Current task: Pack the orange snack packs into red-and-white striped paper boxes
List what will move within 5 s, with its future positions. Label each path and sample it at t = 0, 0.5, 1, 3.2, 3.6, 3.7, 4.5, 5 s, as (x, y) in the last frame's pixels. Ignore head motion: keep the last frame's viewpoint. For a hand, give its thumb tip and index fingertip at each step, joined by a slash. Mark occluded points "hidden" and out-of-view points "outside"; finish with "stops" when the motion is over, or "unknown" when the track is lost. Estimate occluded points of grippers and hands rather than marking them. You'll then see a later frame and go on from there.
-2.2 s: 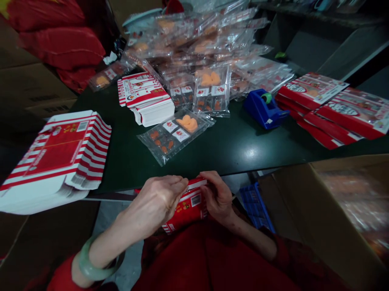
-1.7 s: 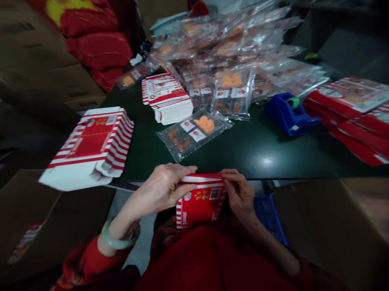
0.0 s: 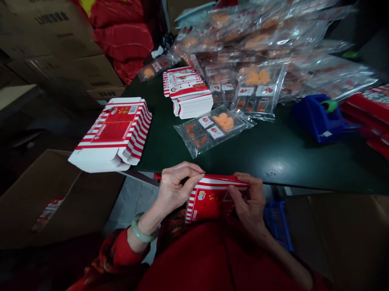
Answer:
red-and-white striped paper box: (213, 198) (198, 200) (203, 199) hidden (221, 187) (214, 190) (240, 200) (233, 198)
left hand: (202, 175)/(203, 181) (178, 189)/(182, 191) (189, 196)/(185, 191) unknown
right hand: (230, 187)/(238, 181) (213, 189)/(217, 180) (216, 190)/(222, 179) (360, 113)/(355, 114) (339, 125)/(337, 126) (340, 128)/(338, 129) (258, 200)/(259, 216) (238, 189)/(240, 209)

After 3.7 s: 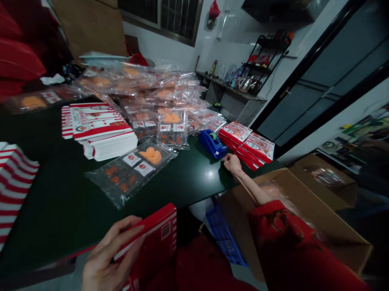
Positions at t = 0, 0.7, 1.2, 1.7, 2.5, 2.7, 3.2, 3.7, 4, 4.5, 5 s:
red-and-white striped paper box: (152, 245) (177, 237) (174, 237) (198, 252) (270, 196) (253, 186) (216, 197) (209, 196) (216, 188) (265, 131) (242, 128)
left hand: (141, 238)/(144, 229) (169, 254)/(177, 249) (168, 256)/(175, 251) (188, 280)/(197, 276) (199, 223)/(209, 220) (213, 203)/(211, 192) (210, 192)/(202, 190) (208, 191)/(200, 190) (216, 179)/(207, 181) (192, 174)/(181, 169) (163, 186)/(160, 182)
right hand: (225, 152)/(225, 152) (188, 237)/(194, 250) (172, 233)/(181, 252) unknown

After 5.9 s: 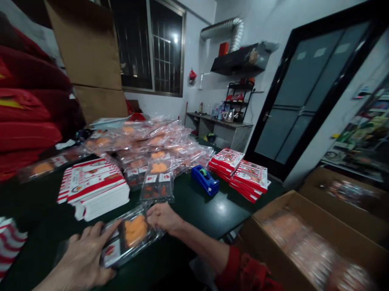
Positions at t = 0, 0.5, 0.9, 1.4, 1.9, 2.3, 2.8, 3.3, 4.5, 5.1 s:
red-and-white striped paper box: hidden hidden hidden (101, 180) (102, 187) (130, 173) (153, 213) (169, 232) hidden outside
clear pack of orange snacks: (115, 241) (104, 259) (99, 267) (97, 264) stops
clear pack of orange snacks: (158, 179) (158, 179) (155, 187) (160, 190) stops
left hand: (110, 259)/(123, 217) outside/(105, 236) (101, 246)/(104, 219) (108, 191)/(108, 186) (109, 207)/(110, 190) (139, 228)/(140, 208) (179, 290)/(172, 238) outside unknown
right hand: (149, 219)/(150, 216) (160, 202)/(162, 199) (160, 183)/(161, 184) (163, 189)/(170, 188) (164, 185)/(170, 184) (167, 192)/(168, 173) outside/(171, 229) (181, 279)/(173, 255) unknown

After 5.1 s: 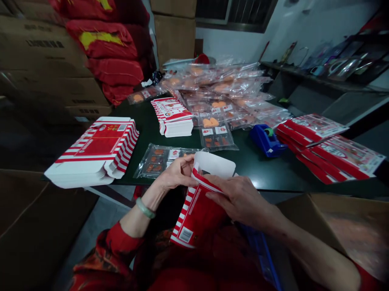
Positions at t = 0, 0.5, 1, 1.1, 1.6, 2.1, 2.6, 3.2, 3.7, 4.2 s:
red-and-white striped paper box: (202, 202) (193, 197) (198, 197) (199, 199) (197, 201) (195, 202) (201, 196) (198, 193) (199, 195) (202, 197)
left hand: (197, 187)/(204, 162) (182, 184)/(186, 175) (187, 177)/(189, 164) (184, 175)/(186, 166) (173, 194)/(180, 213) (176, 194)/(182, 198) (180, 188)/(175, 172) (185, 170)/(182, 160) (182, 173)/(190, 176) (191, 173)/(198, 170)
right hand: (207, 191)/(195, 176) (211, 185)/(219, 162) (209, 186)/(214, 179) (209, 187)/(217, 178) (213, 198)/(219, 179) (211, 194)/(209, 194) (223, 187)/(227, 176) (223, 178)/(222, 170) (228, 180)/(220, 181) (221, 171)/(216, 175)

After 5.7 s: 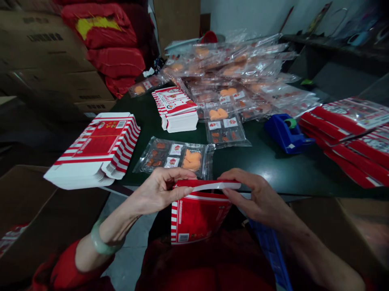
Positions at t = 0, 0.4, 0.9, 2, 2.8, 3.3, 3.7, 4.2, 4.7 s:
red-and-white striped paper box: (200, 212) (195, 210) (194, 211) (193, 209) (191, 211) (194, 213) (197, 213) (199, 213) (197, 217)
left hand: (194, 190)/(200, 180) (198, 186)/(210, 184) (198, 191)/(212, 188) (191, 185)/(188, 175) (180, 182)/(187, 172) (179, 186)/(184, 180) (182, 185)/(183, 178) (184, 186)/(184, 180) (186, 187)/(184, 187)
right hand: (223, 188)/(216, 187) (202, 183)/(203, 188) (205, 185)/(202, 186) (209, 176)/(201, 183) (201, 187)/(196, 188) (196, 186)/(208, 191) (198, 193)/(205, 190) (203, 191)/(206, 194) (202, 189)/(196, 197)

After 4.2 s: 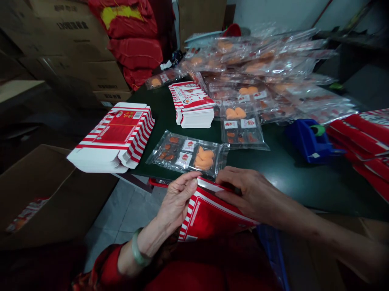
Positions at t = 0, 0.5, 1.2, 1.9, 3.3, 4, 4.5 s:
red-and-white striped paper box: (212, 212) (210, 216) (209, 213) (207, 210) (202, 211) (206, 218) (200, 215)
left hand: (199, 183)/(198, 176) (201, 184)/(198, 184) (190, 183)/(186, 186) (216, 182)/(227, 188) (204, 189)/(224, 183) (205, 196)/(229, 188) (203, 191)/(221, 189)
right hand: (217, 190)/(220, 193) (217, 188)/(209, 195) (236, 199)/(236, 190) (224, 200)/(233, 183) (222, 200)/(229, 191) (225, 203)/(229, 186) (215, 201)/(220, 184)

